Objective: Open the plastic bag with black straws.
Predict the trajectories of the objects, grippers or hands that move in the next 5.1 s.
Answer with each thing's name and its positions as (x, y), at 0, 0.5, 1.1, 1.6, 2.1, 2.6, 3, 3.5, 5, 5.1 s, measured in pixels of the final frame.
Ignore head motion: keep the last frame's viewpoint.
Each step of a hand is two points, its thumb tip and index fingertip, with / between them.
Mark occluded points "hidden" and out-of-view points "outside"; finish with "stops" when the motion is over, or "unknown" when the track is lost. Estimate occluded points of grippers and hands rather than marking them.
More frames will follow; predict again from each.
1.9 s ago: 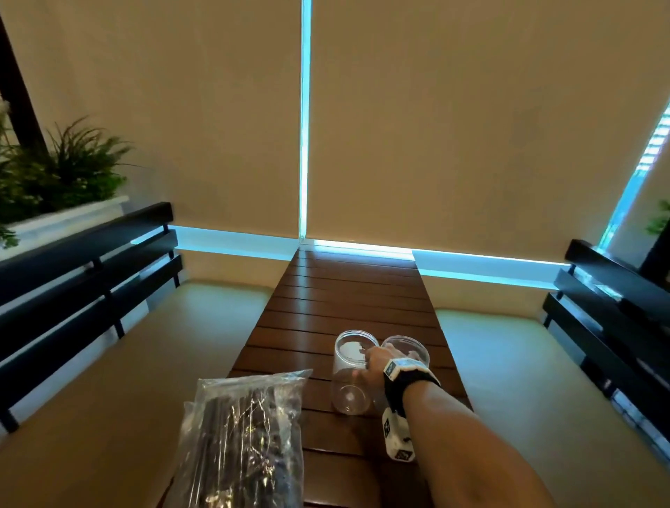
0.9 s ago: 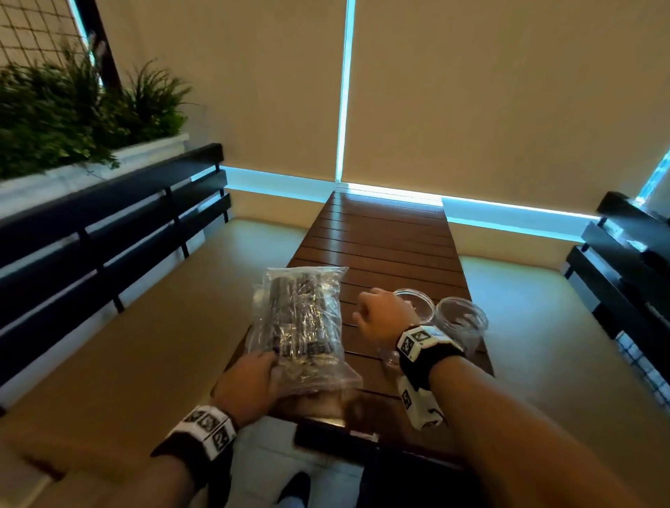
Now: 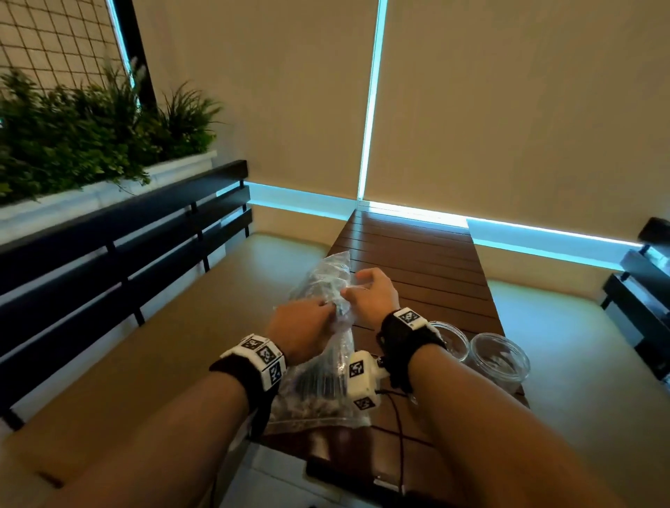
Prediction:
clear plastic bag of black straws: (319, 319) (328, 319) (327, 311) (335, 303) (327, 295) (331, 294) (330, 313) (324, 314) (313, 309) (314, 309)
left hand: (344, 327)/(331, 320) (341, 295)/(334, 301) (342, 281)/(344, 288) (341, 258)/(339, 258) (302, 250)/(292, 243) (285, 284)/(283, 283) (326, 285)/(320, 286) (321, 283)/(322, 293) (332, 302)/(318, 297) (333, 299)/(320, 298)
right hand: (343, 289)/(355, 277) (343, 290)/(358, 290) (345, 277)/(367, 270) (361, 275)/(373, 274) (382, 291)/(392, 286) (375, 303)/(394, 292) (331, 310)/(335, 316) (320, 317)/(324, 296) (322, 318)/(327, 311) (334, 321)/(336, 316)

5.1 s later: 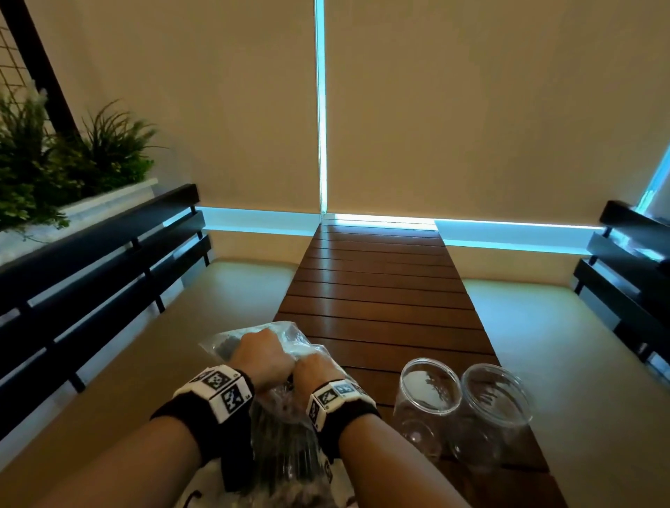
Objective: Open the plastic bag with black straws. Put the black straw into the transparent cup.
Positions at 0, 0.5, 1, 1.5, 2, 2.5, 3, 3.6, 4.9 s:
clear plastic bag of black straws: (274, 359) (277, 364) (285, 371) (320, 359) (326, 414) (326, 414) (326, 414) (326, 414) (285, 382)
bunch of wrapped black straws: hidden (308, 377) (325, 368) (424, 344) (397, 287) (384, 251) (422, 270) (454, 318) (408, 388)
left hand: (292, 353)/(277, 351) (293, 349)/(290, 361) (297, 344)/(298, 354) (318, 333)/(312, 342) (370, 263)/(379, 284) (419, 219)/(397, 233) (460, 272)/(425, 281) (469, 327)/(477, 311) (353, 389)/(349, 358)
right hand: (299, 375)/(302, 366) (302, 392)/(307, 363) (326, 377)/(350, 369) (435, 350)/(469, 365) (408, 321)/(428, 335) (364, 357)/(383, 332) (377, 362)/(385, 351) (428, 281)/(438, 278) (378, 336)/(416, 312)

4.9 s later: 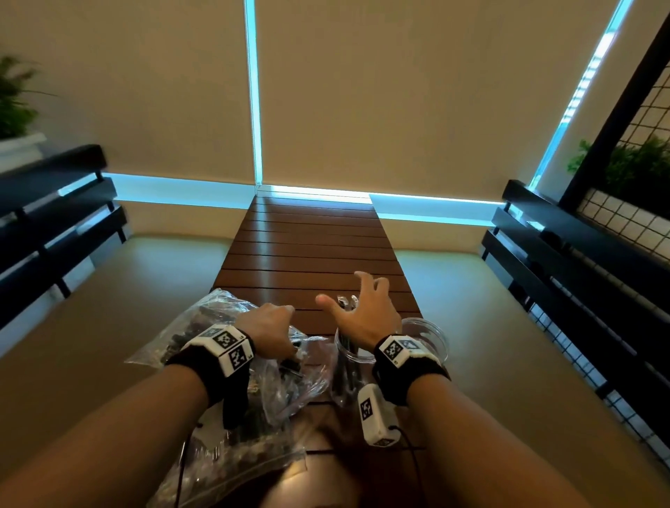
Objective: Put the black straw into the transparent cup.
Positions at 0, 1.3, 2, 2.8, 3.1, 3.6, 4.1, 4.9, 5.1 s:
clear plastic bag of black straws: (225, 344) (206, 337) (206, 340) (207, 349) (200, 354) (215, 356) (229, 343) stops
bunch of wrapped black straws: hidden hidden (249, 355) (246, 355) (256, 348) (300, 275) (306, 277) (364, 288) (366, 300)
left hand: (294, 350)/(290, 323) (260, 323)/(264, 315) (240, 338)/(247, 332) (236, 345)/(247, 328) (232, 334)/(244, 318) (250, 340)/(241, 318) (298, 202)/(241, 159) (386, 240)/(384, 227) (392, 263)/(393, 247)
right hand: (318, 298)/(352, 275) (253, 370)/(255, 361) (238, 374)/(252, 361) (254, 364)/(258, 353) (287, 347)/(297, 346) (334, 279)/(350, 281) (313, 299)/(329, 301) (351, 281)/(352, 295) (351, 276)/(352, 274)

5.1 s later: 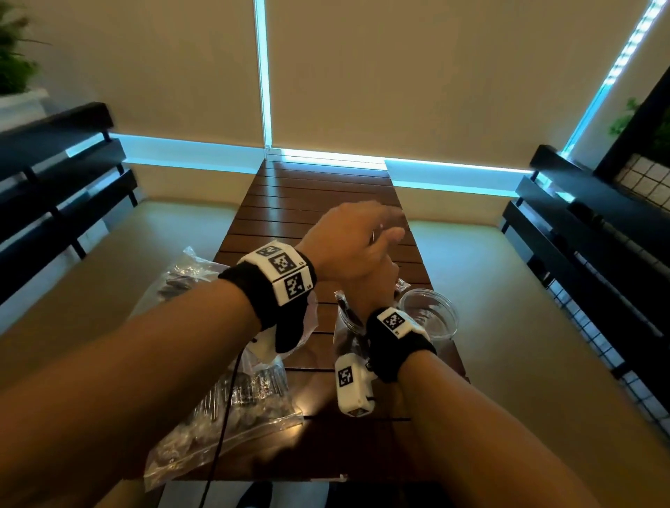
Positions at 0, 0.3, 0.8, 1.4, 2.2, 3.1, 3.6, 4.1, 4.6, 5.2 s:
clear plastic bag of black straws: (204, 299) (204, 299) (204, 299) (218, 312) (197, 309) (202, 300) (210, 303) (210, 310) stops
bunch of wrapped black straws: (368, 267) (352, 311) (354, 308) (352, 320) (357, 306) stops
bunch of wrapped black straws: hidden hidden hidden hidden hidden (250, 302) (321, 245) (283, 193) (306, 150) (317, 217)
left hand: (400, 228)/(403, 210) (382, 264)/(390, 248) (358, 227)/(362, 250) (260, 295)/(257, 279) (246, 274)/(258, 283) (234, 268)/(234, 278) (261, 276)/(254, 281) (300, 145)/(301, 167) (353, 135)/(327, 146) (344, 205)/(332, 213)
right hand: (356, 242)/(358, 240) (351, 266)/(352, 265) (337, 271)/(342, 271) (336, 260)/(336, 261) (236, 319)/(237, 311) (262, 311)/(273, 305) (356, 257)/(364, 256) (307, 245)/(321, 234) (293, 276)/(312, 264) (377, 297)/(391, 241)

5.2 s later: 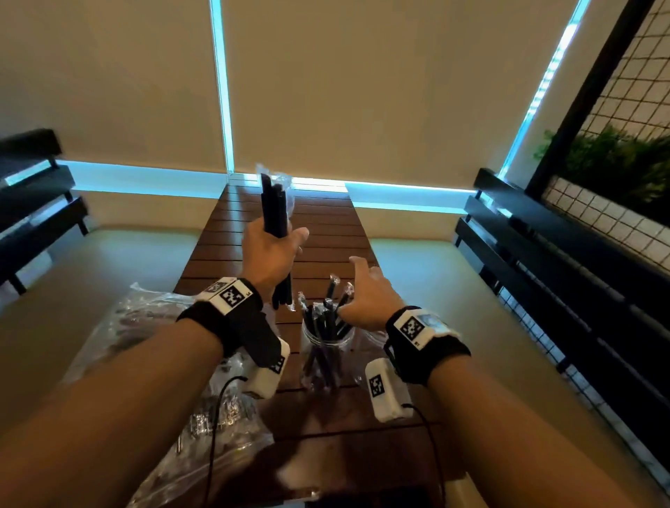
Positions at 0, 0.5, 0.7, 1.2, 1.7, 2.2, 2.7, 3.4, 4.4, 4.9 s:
clear plastic bag of black straws: (152, 335) (152, 335) (152, 335) (152, 335) (152, 335) (152, 335) (164, 335) (150, 343) (180, 333) (154, 335)
bunch of wrapped black straws: (277, 241) (312, 273) (317, 296) (321, 305) (321, 338) (318, 310) (318, 310) (318, 310) hidden hidden
bunch of wrapped black straws: hidden hidden hidden hidden hidden hidden hidden hidden (286, 242) (249, 204)
left hand: (304, 229)/(292, 236) (339, 270)/(331, 278) (342, 286)/(340, 293) (350, 249)/(349, 220) (348, 290)/(330, 265) (286, 255)/(280, 237) (216, 306)/(216, 301) (186, 339)/(205, 311) (223, 321)/(208, 297) (277, 172)/(268, 187)
right hand: (338, 312)/(350, 259) (298, 331)/(334, 266) (305, 320)/(318, 282) (303, 316)/(319, 295) (307, 310)/(319, 294) (291, 281)/(323, 252) (223, 341)/(225, 339) (205, 366)/(205, 337) (317, 257)/(327, 248) (261, 269)/(285, 249)

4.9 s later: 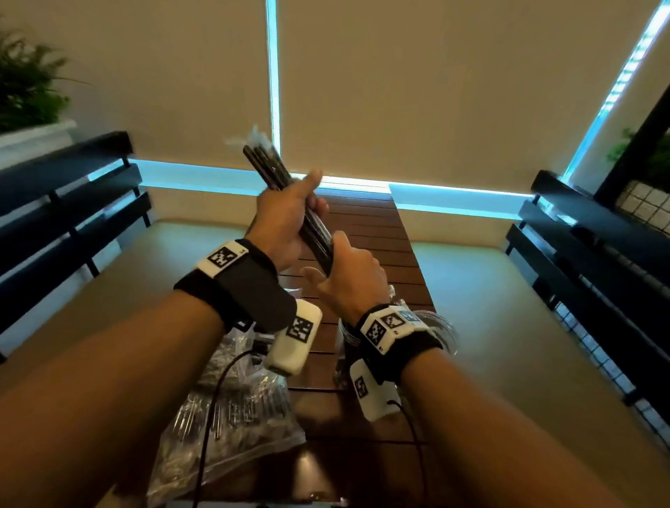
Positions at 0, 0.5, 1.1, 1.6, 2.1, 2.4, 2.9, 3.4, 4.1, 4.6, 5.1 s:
clear plastic bag of black straws: (225, 351) (225, 351) (225, 351) (225, 351) (225, 351) (225, 351) (225, 351) (235, 338) (199, 335) (200, 334) (194, 333)
bunch of wrapped black straws: (295, 204) (319, 152) (315, 223) (354, 272) (358, 294) (365, 318) (366, 318) (364, 310) stops
left hand: (324, 172)/(314, 188) (363, 135)/(343, 150) (346, 214)/(330, 224) (381, 271)/(361, 278) (391, 272)/(356, 222) (387, 281)/(388, 277) (383, 296)/(372, 262) (264, 317)/(252, 301) (243, 332)/(240, 324) (229, 322)/(240, 321) (219, 316)/(230, 318)
right hand: (303, 269)/(327, 250) (308, 269)/(320, 272) (337, 312)/(374, 255) (341, 322)/(378, 273) (345, 321)/(370, 286) (346, 325)/(367, 292) (351, 324)/(376, 278) (291, 315)/(292, 319) (252, 359)/(250, 338) (248, 371)/(245, 327) (242, 339)/(245, 334)

